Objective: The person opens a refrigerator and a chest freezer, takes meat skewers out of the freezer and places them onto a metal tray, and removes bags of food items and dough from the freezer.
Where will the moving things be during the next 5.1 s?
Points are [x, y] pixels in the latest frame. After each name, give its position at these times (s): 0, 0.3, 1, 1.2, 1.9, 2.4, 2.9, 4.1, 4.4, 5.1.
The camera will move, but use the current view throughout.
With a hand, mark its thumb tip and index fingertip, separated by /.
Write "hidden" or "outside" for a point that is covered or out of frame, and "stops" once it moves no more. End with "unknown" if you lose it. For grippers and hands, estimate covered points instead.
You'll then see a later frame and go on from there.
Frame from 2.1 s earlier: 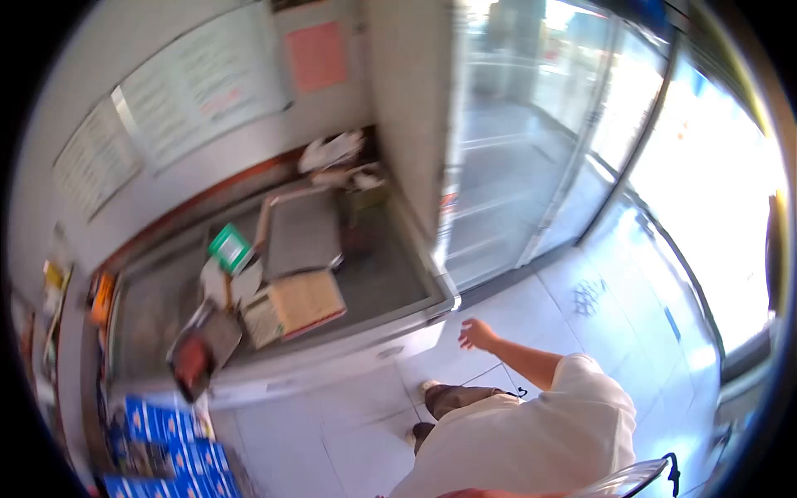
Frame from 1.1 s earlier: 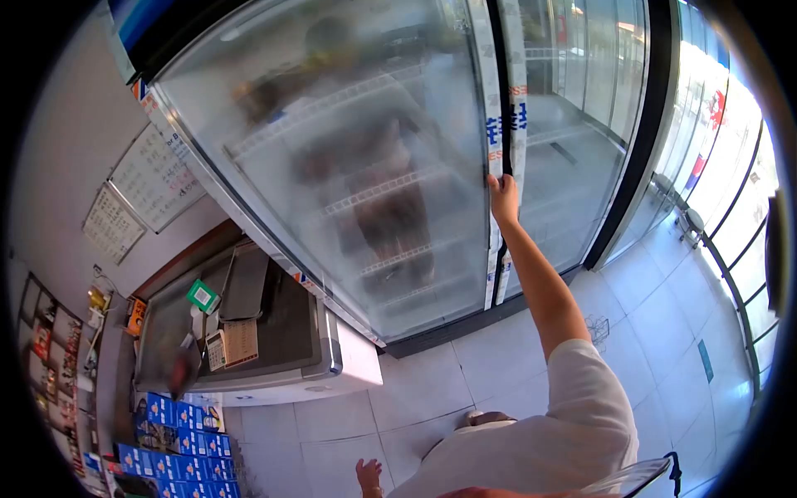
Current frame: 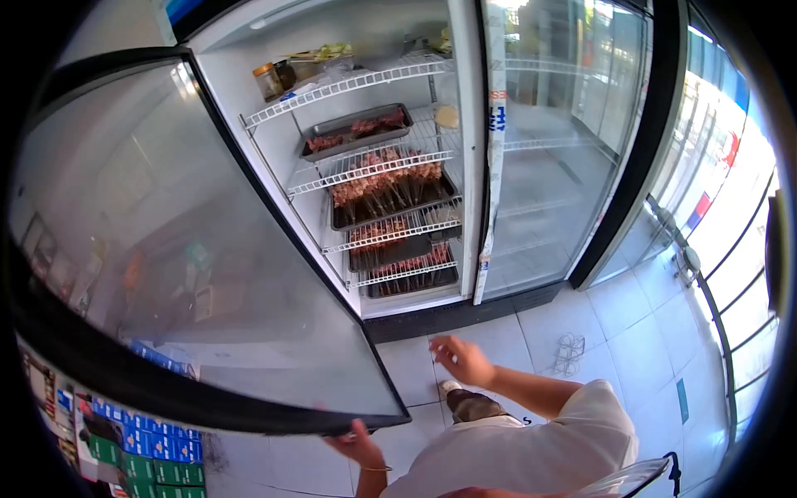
glass refrigerator door: [187, 261] [182, 266] [196, 251] [217, 261] [234, 307] [379, 227] [385, 209] [385, 223] [367, 219] [367, 219]
left hand: [361, 421]/[326, 413] [286, 424]/[277, 421] [290, 420]/[281, 417] [297, 423]/[286, 418] [351, 412]/[327, 410] [431, 437]/[412, 412] [395, 452]/[379, 436] [377, 461]/[363, 451] [346, 421]/[334, 408] [252, 419]/[246, 414]
right hand: [440, 357]/[436, 348] [423, 221]/[423, 213] [387, 131]/[393, 127] [390, 128]/[397, 121] [448, 209]/[449, 200] [498, 371]/[501, 371] [495, 235]/[479, 237] [475, 323]/[494, 304] [414, 330]/[415, 317] [284, 291]/[293, 275]

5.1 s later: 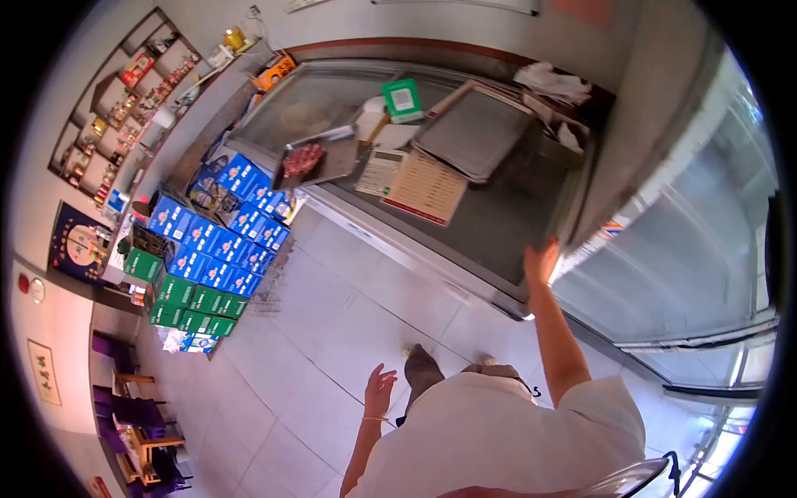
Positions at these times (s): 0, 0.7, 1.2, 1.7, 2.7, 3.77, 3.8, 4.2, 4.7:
sliding glass freezer lid: [486, 193] [465, 173] [459, 163] [437, 163] [366, 128] [375, 118] stops
metal serving tray with skewers: [316, 158] [314, 156] [314, 152] [301, 134] [326, 148] [340, 156] stops
left hand: [391, 379]/[383, 365] [327, 181]/[331, 187] [315, 174]/[313, 179] [288, 160]/[289, 163] [308, 173]/[306, 177] [313, 171]/[317, 181] stops
right hand: [530, 248]/[553, 237] [539, 237]/[554, 238] [540, 237]/[549, 239] [513, 226]/[522, 226] [397, 163]/[405, 155] [504, 171]/[508, 180] [504, 171]/[507, 180] [500, 179]/[506, 186] [497, 180]/[505, 185]

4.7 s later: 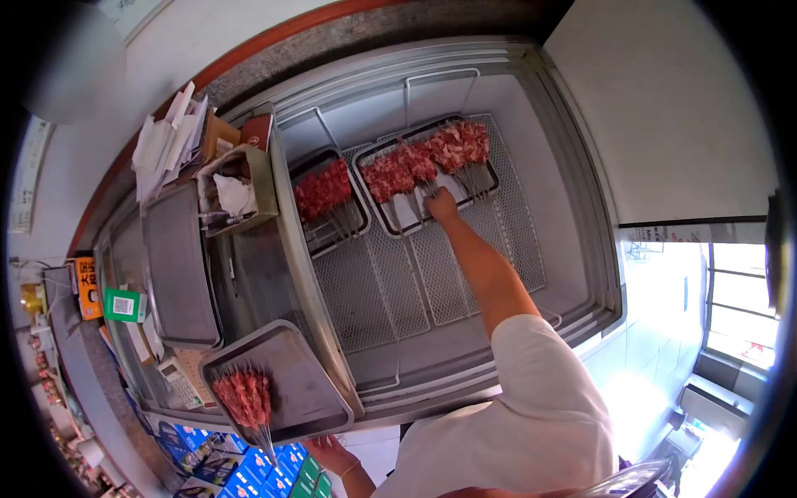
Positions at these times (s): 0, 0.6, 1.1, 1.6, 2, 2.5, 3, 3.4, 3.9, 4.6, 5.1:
sliding glass freezer lid: [234, 286] [234, 286] [234, 286] [234, 286] [227, 286] [220, 286] [222, 289] [222, 291] [217, 296] stops
metal serving tray with skewers: [274, 385] [275, 384] [276, 384] [274, 384] [272, 378] [261, 382] [261, 383] [259, 383] [259, 386] stops
left hand: [304, 441]/[304, 430] [303, 441]/[305, 431] [302, 441]/[304, 433] [298, 430]/[304, 430] [299, 424]/[309, 428] [284, 425]/[288, 420] [287, 433]/[287, 426] stops
right hand: [427, 198]/[437, 193] [436, 194]/[441, 191] [432, 193]/[438, 190] [337, 272]/[338, 260] [301, 322]/[316, 291] [295, 321]/[308, 291] [293, 321]/[306, 291] [293, 320]/[305, 292] [312, 273]/[314, 268] [280, 255]/[291, 244] [297, 252]/[302, 243]

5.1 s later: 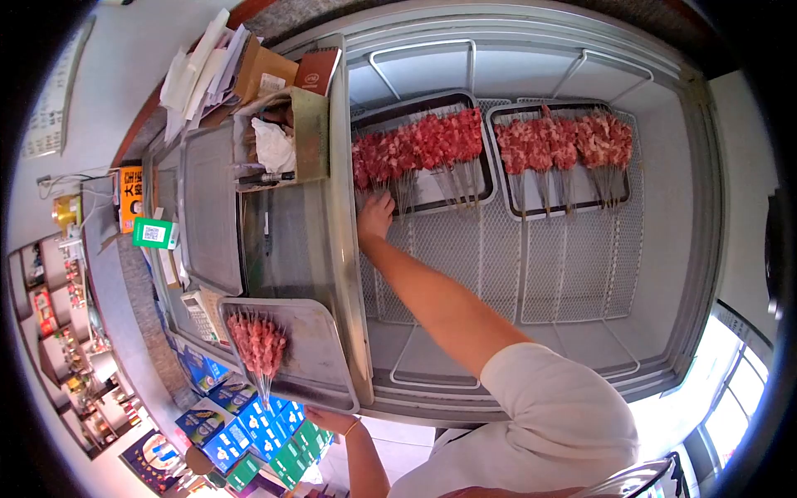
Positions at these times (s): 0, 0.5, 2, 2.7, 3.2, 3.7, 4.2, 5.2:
bunch of raw meat skewers: [375, 166] [375, 163] [339, 370] [295, 352] stops
bunch of raw meat skewers: [413, 149] [413, 149] [413, 149] [413, 149] [413, 149] [413, 149] [417, 150] [499, 166]
left hand: [307, 406]/[309, 398] [308, 406]/[308, 398] [309, 407]/[312, 400] [310, 424]/[316, 413] [321, 424]/[325, 413] [325, 427]/[329, 414] [348, 434]/[355, 423] [371, 435]/[378, 425]
right hand: [367, 205]/[376, 196] [372, 201]/[391, 186] [360, 425]/[351, 418] [307, 407]/[309, 401] [325, 411]/[335, 399] [402, 250]/[411, 243] [407, 200]/[417, 194] [499, 246]/[490, 254]

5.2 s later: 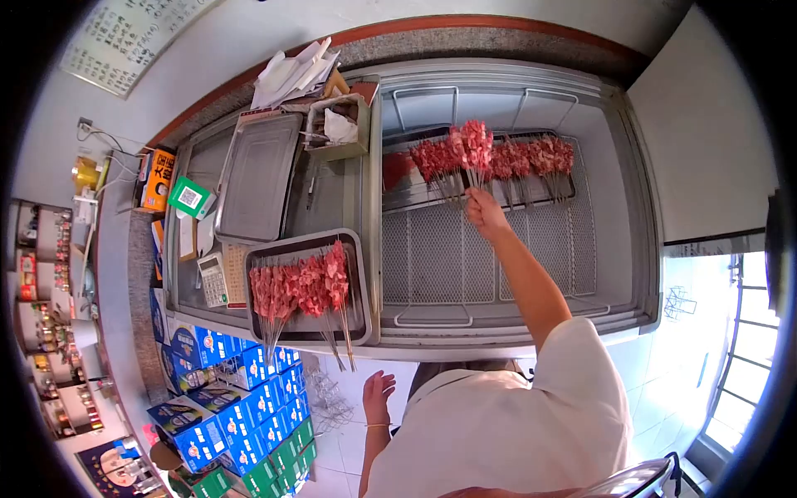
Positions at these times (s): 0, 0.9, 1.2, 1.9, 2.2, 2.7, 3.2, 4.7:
bunch of raw meat skewers: [472, 152] [422, 266] [383, 295] [350, 294] [359, 278] [362, 277] [366, 277] [343, 285]
left hand: [377, 377]/[382, 373] [422, 345]/[427, 330] [415, 345]/[425, 332] [394, 335]/[399, 322] [391, 332]/[400, 315] [390, 334]/[402, 316] [403, 332]/[409, 319] [390, 318]/[400, 312]
right hand: [475, 189]/[469, 195] [452, 326]/[439, 337] [425, 347]/[423, 362] [406, 343]/[403, 350] [410, 339]/[405, 341] [416, 337]/[407, 338] [419, 340]/[411, 342] [412, 327]/[404, 338]

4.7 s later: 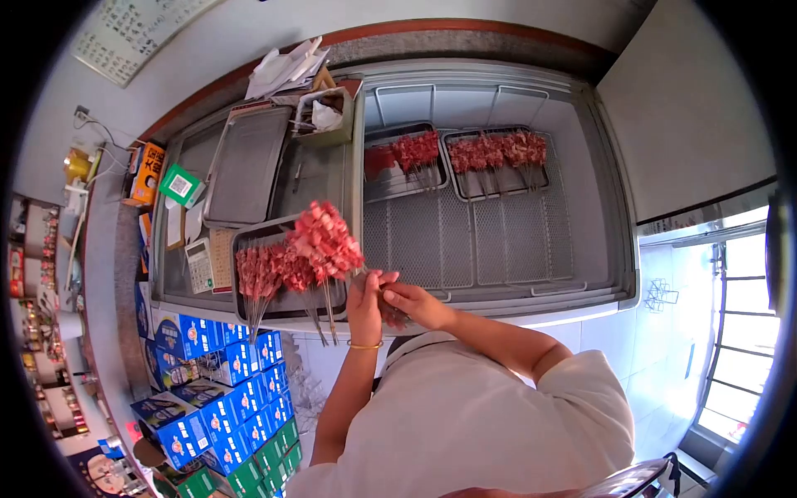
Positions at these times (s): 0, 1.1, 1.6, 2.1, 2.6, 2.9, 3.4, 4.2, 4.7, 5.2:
bunch of raw meat skewers: [327, 244] [328, 233] [331, 225] [332, 235] [329, 235] [328, 232] [328, 234] [318, 255] [314, 269] [305, 282]
single raw meat skewer: hidden [367, 184] [338, 214] [353, 225] [349, 225] [349, 221] [345, 222] [346, 236] [345, 250] [332, 263]
single raw meat skewer: hidden hidden hidden hidden [400, 155] [401, 151] [403, 148] [426, 172] [397, 224] [343, 256]
left hand: [371, 277]/[380, 273] [361, 259]/[367, 258] [366, 252]/[368, 250] [366, 264]/[368, 264] [364, 261]/[366, 261] [364, 257]/[366, 259] [361, 264]/[363, 264] [358, 294]/[364, 290] [357, 310]/[362, 305] [351, 320]/[352, 313]
right hand: [392, 286]/[384, 299] [403, 237]/[397, 239] [395, 266]/[391, 269] [411, 180]/[414, 173] [410, 176]/[415, 178] [414, 170]/[417, 174] [419, 178]/[420, 180] [437, 229]/[438, 228] [412, 289]/[414, 286] [362, 317]/[359, 316]

